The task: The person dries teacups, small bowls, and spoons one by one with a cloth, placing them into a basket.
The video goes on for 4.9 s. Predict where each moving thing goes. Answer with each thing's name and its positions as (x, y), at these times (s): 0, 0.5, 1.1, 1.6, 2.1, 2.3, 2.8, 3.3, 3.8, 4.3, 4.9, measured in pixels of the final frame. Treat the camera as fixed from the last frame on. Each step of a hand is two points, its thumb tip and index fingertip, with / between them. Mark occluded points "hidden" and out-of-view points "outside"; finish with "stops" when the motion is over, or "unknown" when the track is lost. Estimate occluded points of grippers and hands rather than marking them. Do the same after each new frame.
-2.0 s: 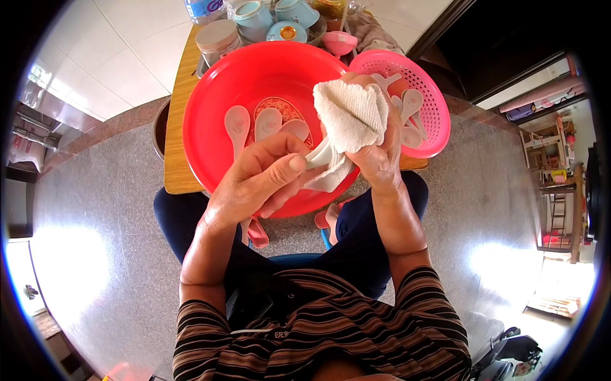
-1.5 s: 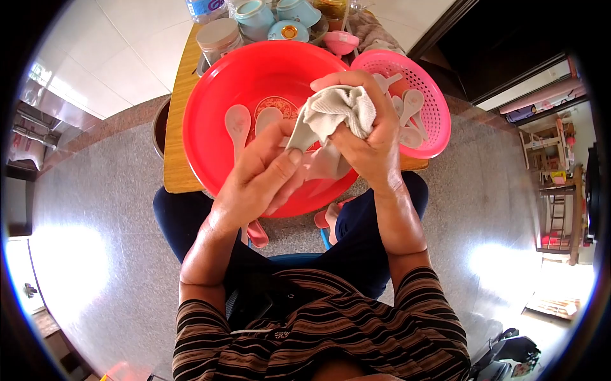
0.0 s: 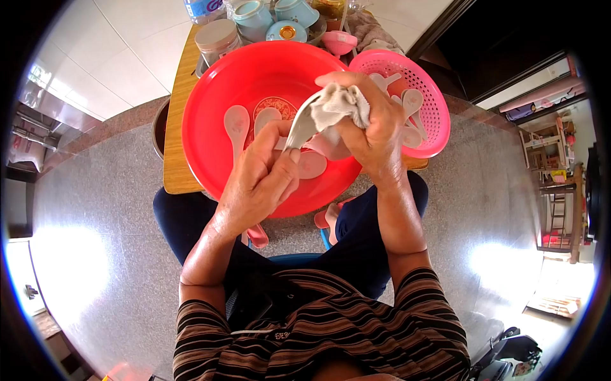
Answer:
white cloth: (339, 110) (334, 112) (316, 118) (304, 124) (343, 120) (344, 116) (341, 124) (280, 145) (298, 132) (304, 123) (348, 120)
white ceramic soup spoon: (302, 124) (299, 126) (307, 109) (307, 100) (293, 117) (296, 114) (286, 104) (287, 101) (293, 100) (290, 101) (297, 101)
left hand: (296, 149)/(303, 141) (298, 151)/(302, 142) (296, 150)/(302, 139) (283, 134)/(298, 128) (260, 131)/(294, 129) (263, 127)/(297, 127) (252, 116)/(290, 118) (243, 117)/(275, 115) (255, 119)/(282, 117) (260, 120)/(291, 118) (258, 123)/(300, 138)
right hand: (329, 106)/(329, 81) (313, 114)/(319, 83) (304, 124)/(310, 83) (283, 126)/(291, 87) (319, 126)/(353, 87) (328, 117)/(346, 86) (323, 114)/(347, 76) (281, 157)/(279, 143) (286, 141)/(288, 130) (299, 128)/(301, 106) (327, 111)/(334, 92)

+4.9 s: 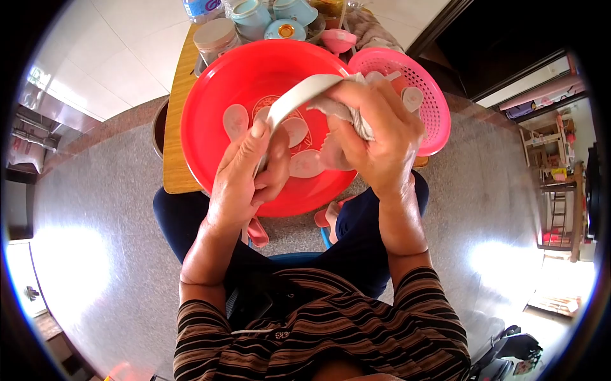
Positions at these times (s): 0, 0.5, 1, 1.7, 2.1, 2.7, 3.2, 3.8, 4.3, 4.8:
white cloth: (346, 119) (352, 108) (424, 133) (407, 130) (410, 127) (410, 127) (347, 140) (314, 113) (360, 113) (304, 127)
white ceramic soup spoon: (291, 101) (311, 143) (269, 129) (270, 120) stops
white ceramic soup spoon: (383, 112) (383, 112) (383, 112) (383, 112) (394, 101) (396, 95) (305, 120) (293, 112) (288, 110) (233, 106)
left hand: (255, 122)/(298, 138) (309, 172)/(307, 143) (252, 146)/(253, 132) (268, 140)/(264, 120) (274, 136)/(268, 120) (276, 138)/(273, 125) (313, 161)/(319, 150) (291, 149)/(314, 155) (294, 143)/(308, 163) (243, 133)/(268, 111)
right hand: (325, 110)/(332, 90) (332, 106)/(331, 86) (422, 90)/(425, 85) (388, 107)/(391, 103) (404, 94)/(404, 90) (406, 85)/(406, 85) (326, 105)/(330, 92) (310, 124)/(312, 107) (367, 96)/(381, 85) (295, 128)/(313, 86)

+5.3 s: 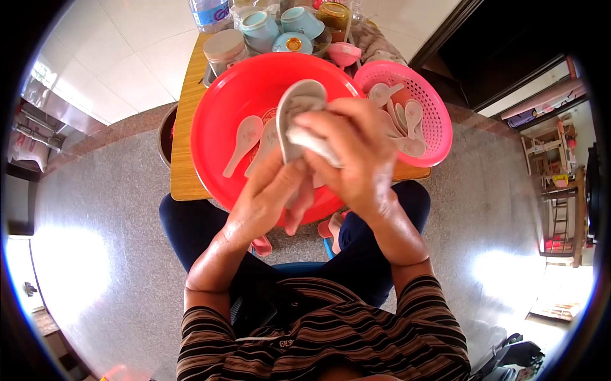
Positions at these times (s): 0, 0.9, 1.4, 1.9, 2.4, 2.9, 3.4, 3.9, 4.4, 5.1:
white cloth: (311, 135) (343, 124) (335, 127) (302, 149) (298, 155) (318, 136) (311, 139) (409, 100) (423, 130) (410, 129)
white ceramic soup spoon: (294, 116) (299, 110) (304, 154) (298, 118) (293, 117) (290, 140) (290, 129) (273, 116) (284, 138) (275, 129)
left hand: (294, 154)/(311, 169) (277, 135)/(297, 169) (313, 173)/(309, 149) (294, 161)/(294, 133) (288, 158)/(293, 125) (300, 161)/(300, 142) (295, 156)/(295, 138) (269, 141)/(264, 124) (273, 156)/(276, 149) (276, 162)/(275, 144)
right hand: (298, 143)/(307, 117) (320, 122)/(332, 107) (326, 130)/(319, 109) (292, 166)/(291, 140) (296, 167)/(287, 148) (317, 138)/(312, 118) (307, 144)/(306, 123) (404, 81)/(409, 74) (413, 120)/(419, 116) (403, 131)/(405, 120)

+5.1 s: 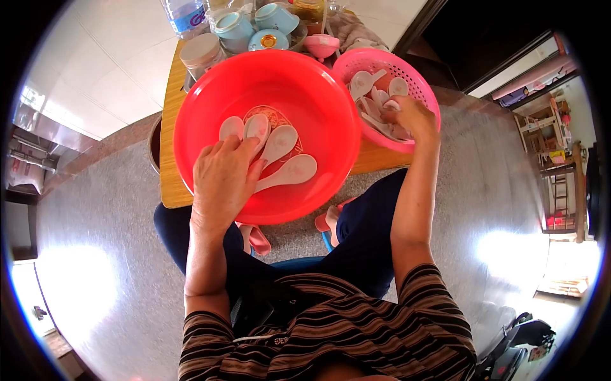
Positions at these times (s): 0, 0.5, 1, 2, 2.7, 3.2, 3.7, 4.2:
white cloth: (395, 114) (401, 109) (403, 107) (314, 126) (282, 131) (283, 142) (261, 150) (274, 120)
white ceramic soup spoon: (398, 90) (398, 90) (396, 82) (193, 115) (254, 112) (267, 111) (257, 131) (248, 152)
left hand: (258, 161)/(255, 143) (268, 156)/(262, 136) (269, 154)/(265, 137) (214, 127)/(242, 153) (223, 129)/(274, 162) (236, 131)/(285, 166) (288, 169)/(282, 151) (271, 150)/(269, 142)
right hand: (388, 118)/(390, 106) (396, 108)/(398, 99) (397, 104)/(397, 94) (291, 128)/(309, 98) (282, 157)/(262, 118) (278, 144)/(278, 116) (264, 164)/(257, 116) (270, 138)/(269, 90)

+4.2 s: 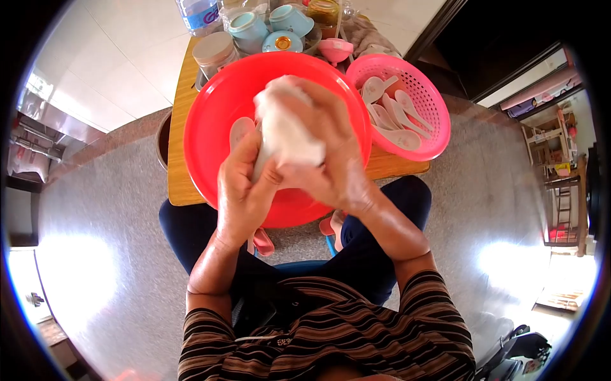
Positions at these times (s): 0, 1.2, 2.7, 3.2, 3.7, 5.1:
white cloth: (289, 126) (289, 136) (326, 114) (331, 112) (338, 111) (295, 150)
white ceramic soup spoon: (263, 157) (269, 167) (301, 150) (305, 152) (301, 148) (288, 118)
left hand: (284, 154)/(282, 146) (292, 168)/(297, 157) (298, 171)/(301, 170) (305, 182)/(304, 177) (280, 172)/(302, 174) (251, 140)/(278, 183)
right hand: (285, 144)/(286, 95) (286, 150)/(282, 115) (311, 127)/(298, 107) (319, 124)/(304, 112) (319, 124)/(306, 107) (290, 149)/(295, 135)

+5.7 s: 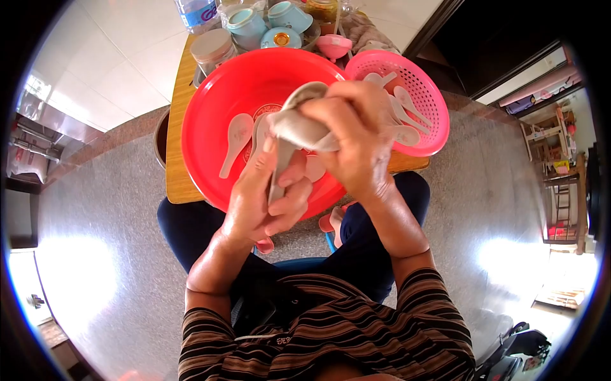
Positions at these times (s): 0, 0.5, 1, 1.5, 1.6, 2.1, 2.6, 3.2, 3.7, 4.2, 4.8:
white cloth: (304, 130) (289, 143) (291, 149) (291, 147) (291, 148) (285, 144) (282, 145) (421, 90) (378, 106) (417, 86) (301, 170)
white ceramic soup spoon: (291, 119) (286, 109) (284, 108) (284, 109) (288, 108) (278, 175) (277, 174) (272, 127) (264, 129) (268, 125) hidden
white ceramic soup spoon: (405, 135) (405, 135) (405, 135) (405, 135) (405, 135) (405, 135) (405, 135) (405, 135) (400, 121) (395, 106) (265, 135)
left hand: (259, 131)/(283, 181) (249, 134)/(276, 180) (246, 138)/(276, 181) (248, 136)/(275, 180) (251, 137)/(278, 184) (306, 165)/(298, 153) (301, 169)/(294, 160) (260, 146)/(254, 135) (252, 152)/(247, 134) (270, 142)/(263, 131) (254, 134)/(297, 128)
right hand: (300, 125)/(304, 109) (284, 152)/(284, 133) (280, 160)/(282, 138) (284, 154)/(283, 133) (290, 148)/(289, 129) (290, 145)/(284, 120) (287, 146)/(276, 115) (417, 90)/(422, 82) (374, 113)/(373, 100) (407, 87)/(410, 80) (281, 191)/(275, 194)

